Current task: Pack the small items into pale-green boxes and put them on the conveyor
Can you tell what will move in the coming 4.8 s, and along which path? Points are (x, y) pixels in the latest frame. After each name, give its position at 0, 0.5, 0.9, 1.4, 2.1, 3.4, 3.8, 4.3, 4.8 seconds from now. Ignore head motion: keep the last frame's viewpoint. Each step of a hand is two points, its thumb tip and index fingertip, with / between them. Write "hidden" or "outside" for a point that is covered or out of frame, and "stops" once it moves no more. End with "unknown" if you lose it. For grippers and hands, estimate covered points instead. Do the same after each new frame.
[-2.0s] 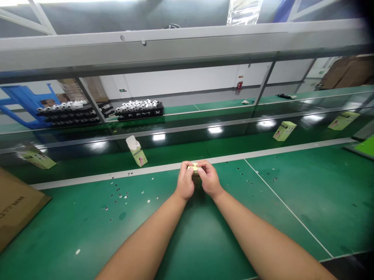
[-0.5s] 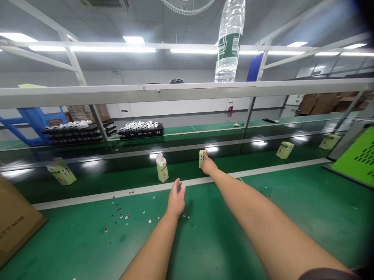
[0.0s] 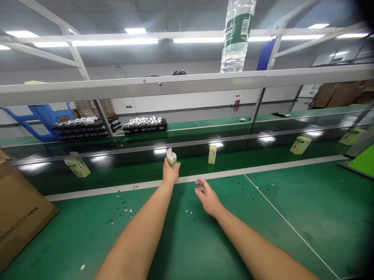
pale-green box: (171, 159) (209, 185) (207, 192) (203, 195) (200, 198) (198, 191) (194, 204) stops
left hand: (179, 162)/(170, 158) (194, 187)/(204, 181) (199, 188)/(198, 181) (201, 189)/(201, 184) (194, 183)/(199, 184) (194, 183)/(196, 180) (185, 195)/(191, 188) (188, 199)/(189, 188) (189, 198)/(192, 188)
right hand: (198, 192)/(197, 181) (211, 180)/(199, 182) (204, 185)/(204, 183) (206, 190)/(201, 185) (201, 189)/(200, 188) (196, 192)/(200, 175) (192, 197)/(189, 184) (193, 196)/(188, 187) (191, 200)/(186, 186)

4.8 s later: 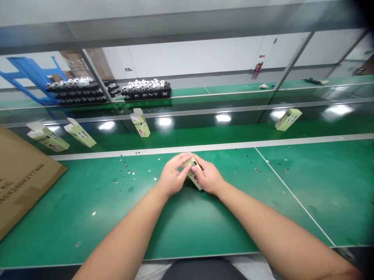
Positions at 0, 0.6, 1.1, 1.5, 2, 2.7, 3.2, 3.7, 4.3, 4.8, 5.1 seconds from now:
pale-green box: (195, 172) (195, 148) (256, 110) stops
pale-green box: (140, 123) (140, 123) (140, 123) (161, 115) (201, 119) (200, 122) (201, 122) (196, 126) (187, 135) (210, 119) (236, 109)
pale-green box: (80, 133) (80, 133) (80, 133) (80, 133) (80, 133) (80, 133) (80, 133) (80, 133) (80, 133) (146, 123) (160, 131)
left hand: (190, 166)/(194, 156) (185, 164)/(184, 154) (170, 145)/(166, 139) (158, 117)/(160, 118) (188, 140)/(191, 137) (184, 138)/(189, 137) (185, 141)/(191, 144) (190, 142)/(192, 143) (188, 146)/(191, 143) (153, 123)/(133, 119) (165, 130)/(157, 125)
right hand: (193, 168)/(189, 154) (200, 144)/(204, 138) (215, 134)/(223, 128) (196, 143)/(195, 141) (199, 137)/(190, 138) (200, 139)/(190, 141) (197, 143)/(194, 143) (195, 144)/(193, 143) (197, 145)/(194, 145) (210, 127)/(213, 117) (204, 133)/(208, 123)

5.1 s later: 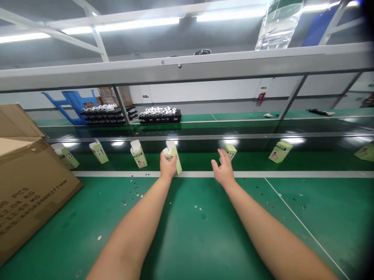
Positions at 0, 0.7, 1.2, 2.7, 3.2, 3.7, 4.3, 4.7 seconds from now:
pale-green box: (174, 157) (200, 174) (199, 179) (217, 155) (251, 145) stops
pale-green box: (138, 154) (138, 154) (138, 154) (176, 154) (196, 171) (198, 178) (197, 181) (196, 182)
left hand: (176, 155)/(169, 149) (194, 170)/(192, 163) (196, 173)/(194, 171) (178, 152)/(168, 147) (190, 169)/(193, 163) (193, 173)/(193, 169) (193, 170)/(196, 172) (192, 172)/(195, 172)
right hand: (212, 160)/(216, 150) (199, 172)/(196, 163) (200, 179)/(199, 173) (213, 156)/(217, 146) (203, 166)/(194, 165) (200, 172)/(200, 169) (199, 172)/(197, 170) (199, 172)/(197, 172)

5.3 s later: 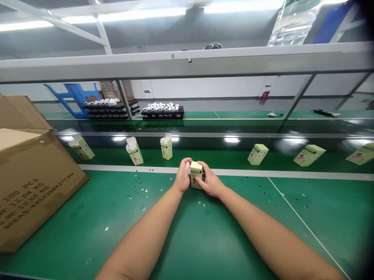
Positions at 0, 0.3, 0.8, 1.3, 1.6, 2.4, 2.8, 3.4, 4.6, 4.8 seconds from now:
pale-green box: (196, 175) (217, 150) (298, 162) stops
pale-green box: (167, 146) (173, 144) (214, 151) (208, 151) (211, 152) (207, 154) (204, 158) (255, 163) stops
pale-green box: (134, 152) (134, 152) (134, 152) (134, 152) (134, 152) (134, 152) (134, 152) (194, 165) outside outside
left hand: (187, 164)/(190, 160) (173, 143)/(160, 139) (200, 155)/(202, 154) (201, 157)/(204, 154) (197, 157)/(202, 160) (200, 160)/(201, 160) (196, 156)/(195, 149) (189, 163)/(187, 159) (195, 192)/(201, 191) (200, 196)/(201, 190)
right hand: (197, 179)/(197, 163) (215, 155)/(223, 143) (212, 154)/(201, 152) (205, 157)/(203, 153) (210, 161)/(207, 161) (207, 161)/(203, 160) (203, 163)/(203, 157) (216, 163)/(222, 153) (208, 193)/(199, 192) (202, 196)/(196, 188)

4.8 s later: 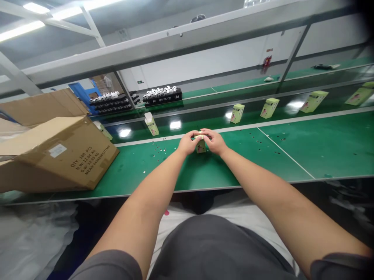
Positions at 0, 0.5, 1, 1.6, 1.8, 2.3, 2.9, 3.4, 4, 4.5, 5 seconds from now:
pale-green box: (200, 144) (194, 133) (188, 126) (183, 129) (189, 114) (212, 102) stops
pale-green box: (151, 124) (151, 124) (151, 124) (151, 124) (151, 124) (151, 124) (168, 131) (172, 131) (173, 129) (172, 129) (184, 112)
left hand: (201, 137)/(202, 135) (197, 133)/(200, 135) (193, 134)/(199, 135) (189, 136)/(186, 131) (180, 138)/(177, 133) (182, 137)/(181, 135) (162, 134)/(172, 134) (173, 134)/(172, 133) (172, 132)/(174, 133) (172, 133)/(173, 134) (173, 135)/(173, 135)
right hand: (203, 138)/(199, 135) (202, 134)/(198, 134) (202, 134)/(199, 136) (195, 143)/(193, 132) (198, 120)/(200, 111) (189, 120)/(192, 108) (175, 134)/(172, 134) (176, 132)/(177, 131) (175, 132)/(176, 133) (176, 133)/(175, 133) (192, 119)/(194, 110)

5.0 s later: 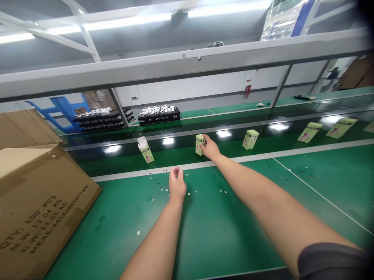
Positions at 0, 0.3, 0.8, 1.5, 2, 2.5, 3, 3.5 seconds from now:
pale-green box: (146, 150) (146, 150) (152, 149) (182, 173) (189, 178) (191, 178) (186, 176) (208, 138)
left hand: (181, 170)/(179, 168) (184, 171)/(185, 172) (173, 171)/(177, 171) (175, 171)/(183, 166) (181, 172)/(184, 174) (184, 171)/(185, 170) (180, 172)/(182, 170) (182, 169)/(180, 166)
right hand: (201, 147)/(202, 137) (201, 145)/(204, 132) (153, 152)/(161, 140) (194, 165)/(185, 168) (192, 167)/(190, 170) (187, 171)/(186, 171) (188, 184)/(181, 173) (204, 143)/(203, 134)

